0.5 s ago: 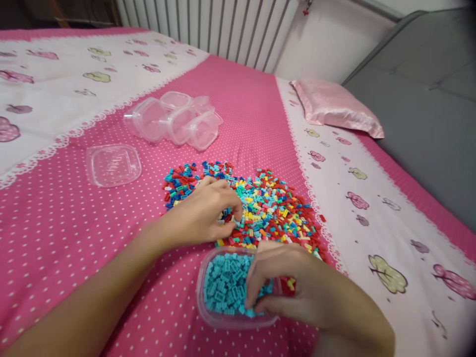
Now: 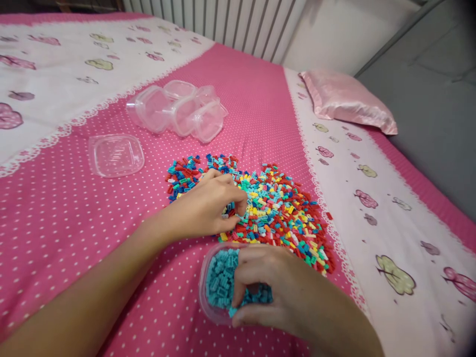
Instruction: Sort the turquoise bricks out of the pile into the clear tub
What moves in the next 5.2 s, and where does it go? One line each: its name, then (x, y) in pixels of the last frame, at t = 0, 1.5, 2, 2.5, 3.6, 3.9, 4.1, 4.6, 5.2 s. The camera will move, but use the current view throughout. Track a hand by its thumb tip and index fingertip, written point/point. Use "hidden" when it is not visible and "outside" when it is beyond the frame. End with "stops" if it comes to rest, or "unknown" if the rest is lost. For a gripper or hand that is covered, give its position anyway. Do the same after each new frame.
small turquoise brick: (233, 311) (249, 310) hidden hidden hidden hidden hidden hidden hidden
small turquoise brick: hidden (246, 225) (247, 226) (245, 265) hidden hidden hidden hidden hidden
left hand: (235, 213)/(237, 219) (243, 221)/(242, 226) (245, 224)/(244, 229) (247, 271)/(232, 253) (239, 216)/(232, 215) (240, 214)/(234, 212) (235, 208)/(231, 209) (228, 190)/(223, 193) (244, 203)/(242, 206)
right hand: (229, 334)/(236, 314) (253, 311)/(243, 319) (256, 299)/(249, 309) (242, 267)/(243, 263) (211, 284)/(213, 288) (216, 276)/(219, 282) (217, 277)/(219, 283) (281, 199)/(279, 201) (291, 176)/(280, 178)

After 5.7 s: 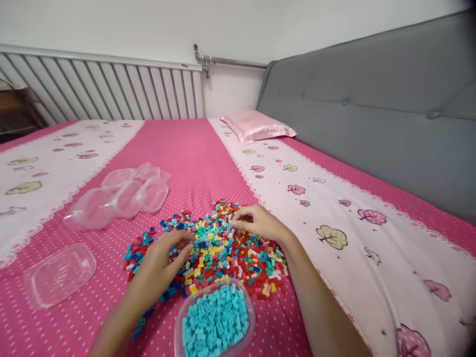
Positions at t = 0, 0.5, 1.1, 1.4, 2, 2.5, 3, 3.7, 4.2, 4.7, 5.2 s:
small turquoise brick: hidden hidden (228, 252) (221, 267) (199, 309) (203, 305) (203, 304) hidden hidden hidden hidden
left hand: (195, 245)/(195, 244) (214, 297)/(203, 302) (212, 304)/(195, 305) (203, 308)/(186, 306) (196, 317)/(193, 319) (196, 317)/(191, 319) (197, 314)/(194, 318) (201, 309)/(188, 316) stops
right hand: (232, 225)/(232, 229) (233, 257)/(232, 251) (232, 252)/(233, 251) (223, 269)/(226, 267) (201, 314)/(206, 307) (207, 305)/(206, 301) (206, 306)/(201, 308) (256, 257)/(254, 258) (261, 251)/(260, 249) (255, 248)/(248, 249) (252, 248)/(249, 249)

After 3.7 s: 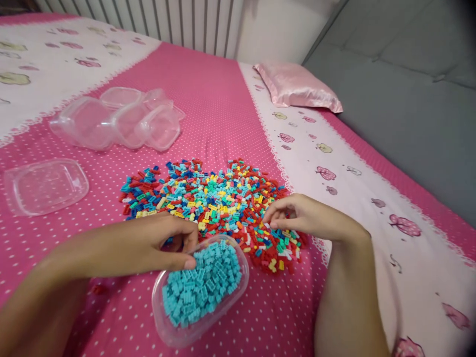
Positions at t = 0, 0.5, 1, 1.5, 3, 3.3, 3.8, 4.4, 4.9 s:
left hand: (197, 263)/(181, 265) (194, 264)/(181, 262) (193, 264)/(180, 263) (193, 262)/(178, 261) (200, 247)/(185, 260) (198, 261)/(186, 265) stops
right hand: (268, 226)/(264, 227) (273, 221)/(271, 219) (265, 218)/(257, 216) (260, 216)/(257, 217) (211, 255)/(204, 258) (213, 259)/(213, 262) (207, 263)/(206, 266) (208, 253)/(208, 256) (248, 194)/(242, 198)

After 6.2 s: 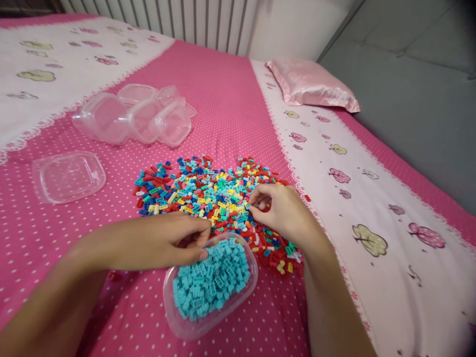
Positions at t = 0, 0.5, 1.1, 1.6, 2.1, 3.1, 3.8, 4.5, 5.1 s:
small turquoise brick: (248, 206) (252, 204) (236, 248) hidden hidden hidden hidden hidden hidden
right hand: (255, 209)/(250, 209) (256, 206)/(250, 206) (235, 253)/(239, 250) (236, 265)/(244, 246) (232, 255)/(239, 247) (254, 206)/(246, 204) (263, 204)/(248, 204) (246, 232)/(239, 232) (236, 262)/(228, 254)

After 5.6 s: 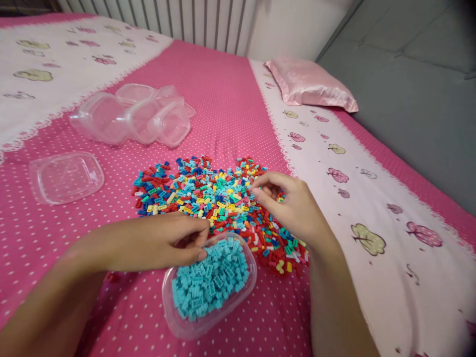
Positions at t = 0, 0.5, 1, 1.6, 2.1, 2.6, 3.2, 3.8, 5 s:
small turquoise brick: hidden hidden (253, 205) (255, 198) (259, 196) (261, 194) (251, 220) (235, 262) hidden
right hand: (254, 191)/(251, 195) (257, 201)/(250, 198) (256, 203)/(251, 202) (260, 198)/(254, 198) (262, 200)/(252, 198) (261, 198)/(253, 196) (257, 199)/(252, 198) (234, 267)/(232, 266) (237, 254)/(225, 261)

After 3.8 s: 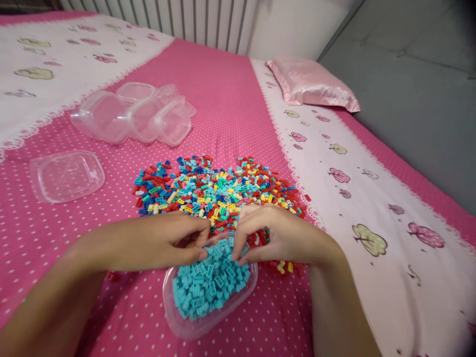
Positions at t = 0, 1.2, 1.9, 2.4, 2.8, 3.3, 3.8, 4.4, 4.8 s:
right hand: (235, 267)/(233, 266) (238, 254)/(226, 261) (226, 279)/(227, 275) (220, 280)/(222, 270) (219, 277)/(223, 273) (222, 273)/(226, 267) (228, 266)/(225, 251) (228, 261)/(229, 246) (223, 250)/(229, 243)

